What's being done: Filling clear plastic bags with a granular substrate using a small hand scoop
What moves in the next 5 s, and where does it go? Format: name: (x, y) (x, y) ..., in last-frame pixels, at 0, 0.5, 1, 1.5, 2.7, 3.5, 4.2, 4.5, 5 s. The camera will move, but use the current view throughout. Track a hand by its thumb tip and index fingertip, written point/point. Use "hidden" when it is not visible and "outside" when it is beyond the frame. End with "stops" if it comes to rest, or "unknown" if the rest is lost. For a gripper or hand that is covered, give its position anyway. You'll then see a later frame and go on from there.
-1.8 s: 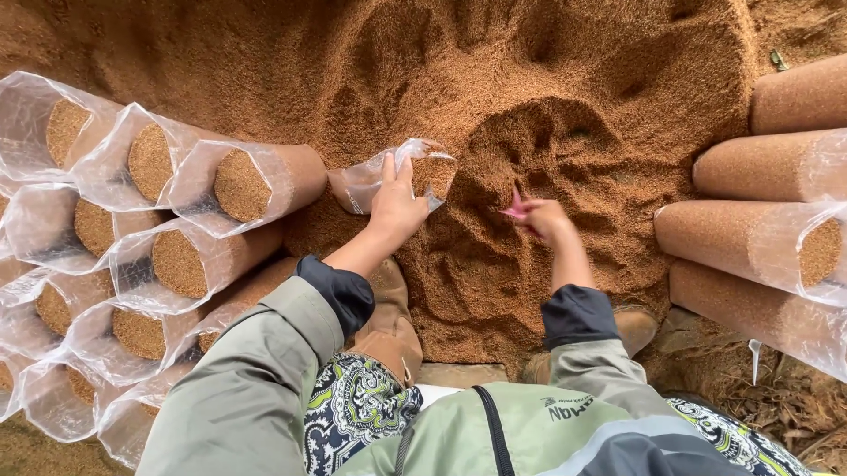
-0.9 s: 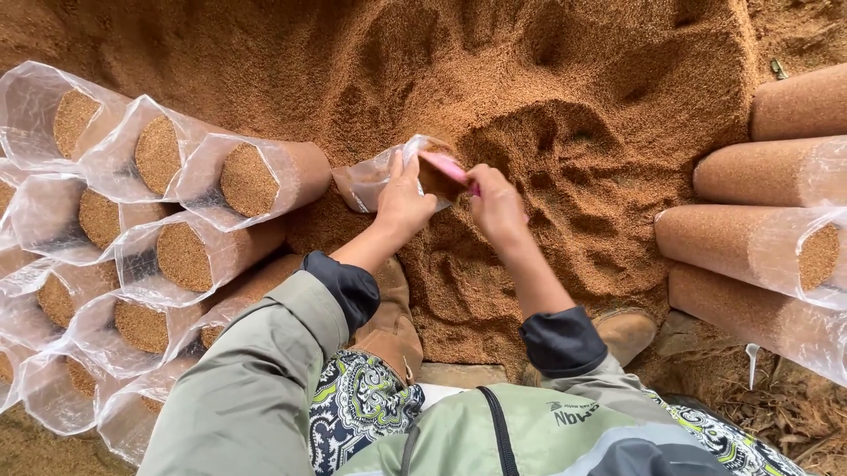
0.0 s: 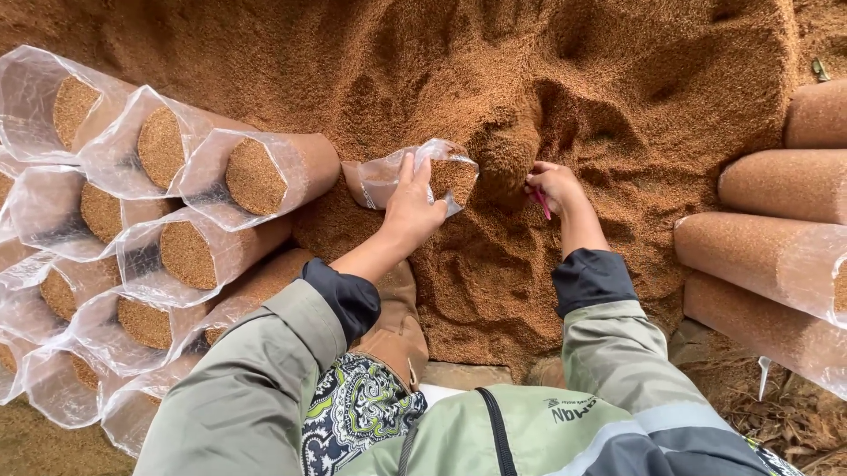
pink plastic scoop: (535, 193) (548, 191) (562, 190) (502, 220) (517, 195) (500, 166) (496, 196) (495, 179) (493, 135)
left hand: (438, 203)/(424, 157) (442, 206)/(425, 156) (440, 205)/(424, 154) (438, 203)/(423, 153) (425, 190)/(417, 149) (421, 178)/(409, 145) stops
right hand: (530, 177)/(531, 163) (497, 193)/(501, 169) (560, 215)/(566, 201) (504, 209)/(510, 183) (516, 179)/(526, 160) (509, 187)/(511, 181) (499, 182)/(497, 176) (507, 174)/(504, 166) (502, 159)/(496, 147)

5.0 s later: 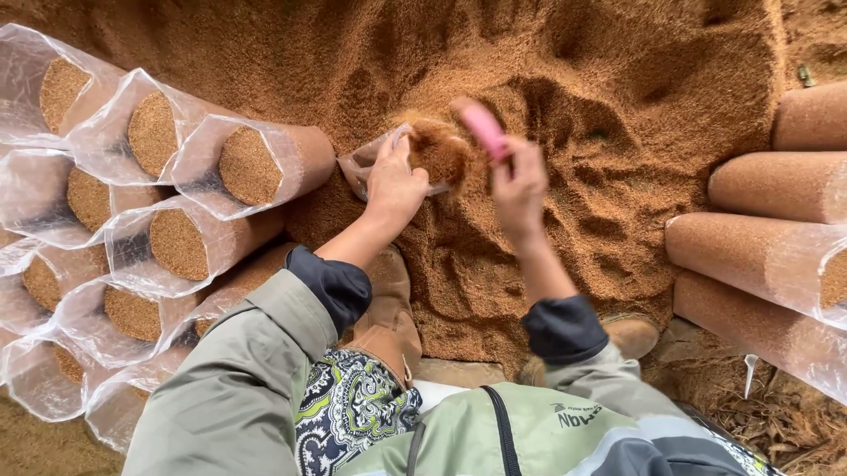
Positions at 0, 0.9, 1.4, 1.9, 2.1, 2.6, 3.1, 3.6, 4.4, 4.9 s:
pink plastic scoop: (487, 134) (523, 191) (524, 165) (525, 119) (567, 146) (590, 197) stops
clear plastic bag of substrate: (410, 159) (411, 157) (402, 162) (440, 166) (492, 204) (524, 298) (498, 303) (513, 317) (506, 332) (502, 346)
left hand: (418, 172)/(405, 138) (422, 177)/(409, 139) (423, 178)/(413, 140) (439, 191)/(426, 148) (477, 256)/(462, 196) (516, 354)/(490, 299) (456, 284)/(453, 273) (484, 311)/(481, 304) (467, 321)/(468, 316) (459, 337)/(471, 316)
right hand: (497, 155)/(491, 143) (515, 169)/(512, 148) (499, 163)/(498, 130) (534, 147)/(546, 113) (555, 163)/(539, 170) (559, 258)/(558, 260) (530, 318)/(536, 300) (578, 300)/(574, 296) (558, 323)/(558, 315) (549, 337)/(552, 328)

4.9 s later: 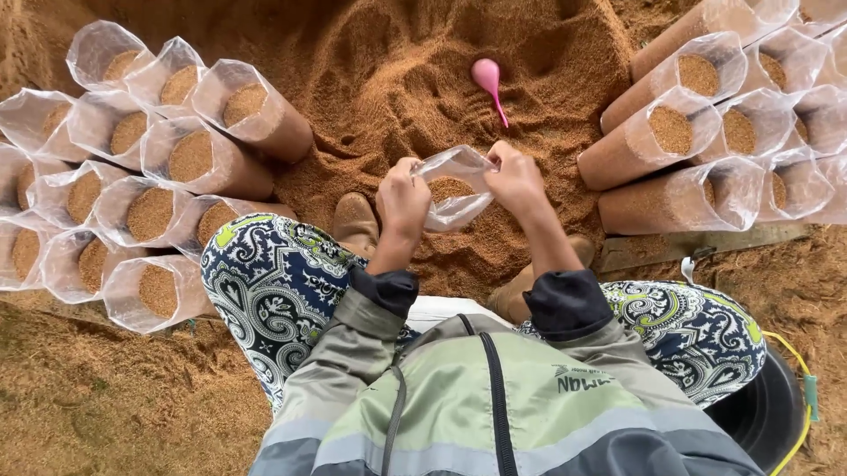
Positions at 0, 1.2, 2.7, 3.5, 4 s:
clear plastic bag of substrate: (451, 189) (452, 194) (449, 188) (453, 186) (382, 100)
left hand: (414, 178)/(421, 166) (419, 181)/(426, 171) (422, 181)/(411, 152) (422, 172)/(433, 165) (346, 59)/(347, 55)
right hand: (483, 173)/(485, 169) (486, 173)/(485, 173) (483, 174)/(479, 141) (477, 158)/(474, 139) (514, 145)/(510, 143)

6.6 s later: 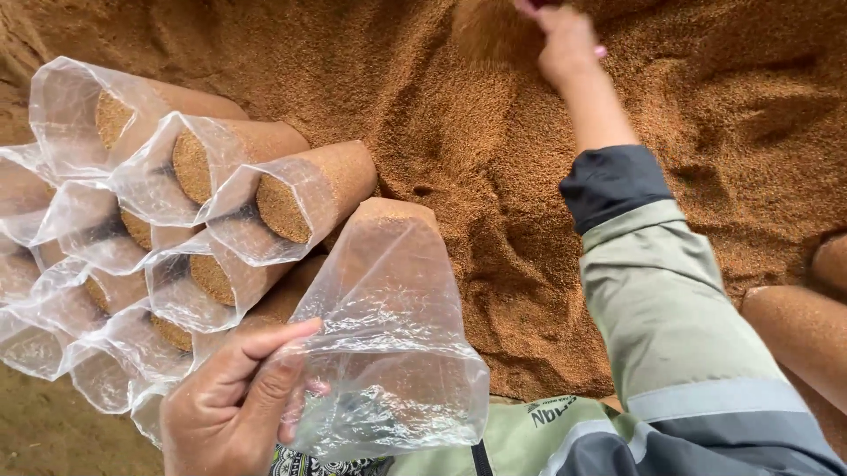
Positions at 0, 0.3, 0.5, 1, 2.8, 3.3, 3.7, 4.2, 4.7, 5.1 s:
pink plastic scoop: (529, 9) (506, 76) (492, 114) hidden (657, 293) (610, 329) (543, 372) (510, 351) (499, 331) (521, 336)
clear plastic bag of substrate: hidden (388, 318) (385, 312) (385, 341) outside outside outside outside outside outside
right hand: (562, 134)/(548, 134) (531, 171)/(520, 176) (530, 115)/(515, 112) (468, 205)/(470, 204) (646, 302)/(643, 294) (613, 327)/(608, 329) (570, 362)/(566, 375) (531, 349)/(524, 343) (506, 315)/(499, 309) (542, 335)/(534, 334)

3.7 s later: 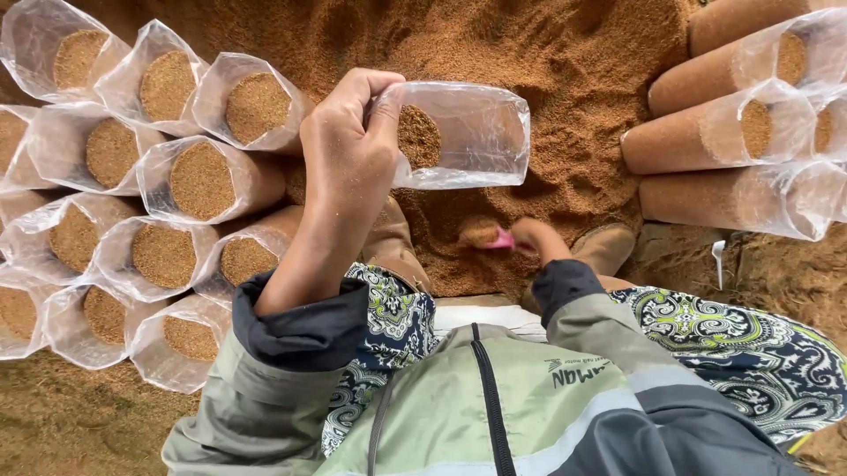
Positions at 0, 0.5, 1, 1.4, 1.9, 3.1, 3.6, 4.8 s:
pink plastic scoop: (495, 239) (464, 237) (448, 217) (466, 212) (512, 184) (537, 165) (545, 160) (541, 130)
clear plastic bag of substrate: (447, 135) (463, 121) (451, 104) (446, 111) (447, 136) (498, 88) (373, 42) (333, 54)
left hand: (400, 94)/(408, 89) (409, 80)/(427, 80) (396, 70)/(413, 66) (387, 68)/(406, 70) (389, 90)/(411, 94) (448, 31)/(457, 34) (331, 37)/(337, 32) (370, 93)/(352, 87)
right hand: (515, 237)/(517, 248) (482, 238)/(476, 241) (451, 212)/(444, 211) (485, 217)/(479, 220) (501, 170)/(490, 171) (548, 187)/(544, 179) (554, 182)/(553, 176) (543, 158)/(545, 148)

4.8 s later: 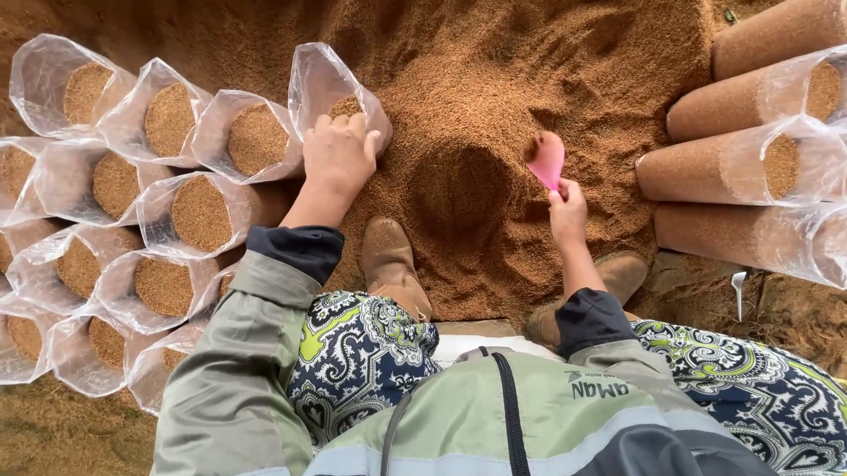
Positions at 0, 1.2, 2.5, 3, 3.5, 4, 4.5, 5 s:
pink plastic scoop: (548, 167) (453, 185) (331, 78) (369, 84) (346, 82) (508, 139) (557, 207) (512, 216)
clear plastic bag of substrate: (337, 103) (306, 120) (298, 142) (334, 171) (317, 178) (311, 167) (334, 145) (364, 129)
left hand: (374, 138)/(357, 130) (405, 298)/(392, 279) (488, 276)/(485, 273) (500, 280)/(497, 273) (498, 287)/(497, 275) (385, 208)/(373, 212) (300, 149)/(297, 148) (330, 155)/(327, 133)
right hand: (550, 195)/(551, 184) (467, 193)/(455, 199) (352, 123)/(355, 111) (385, 127)/(386, 115) (373, 118)/(374, 113) (516, 168)/(513, 157) (558, 225)/(557, 220) (510, 200)/(514, 193)

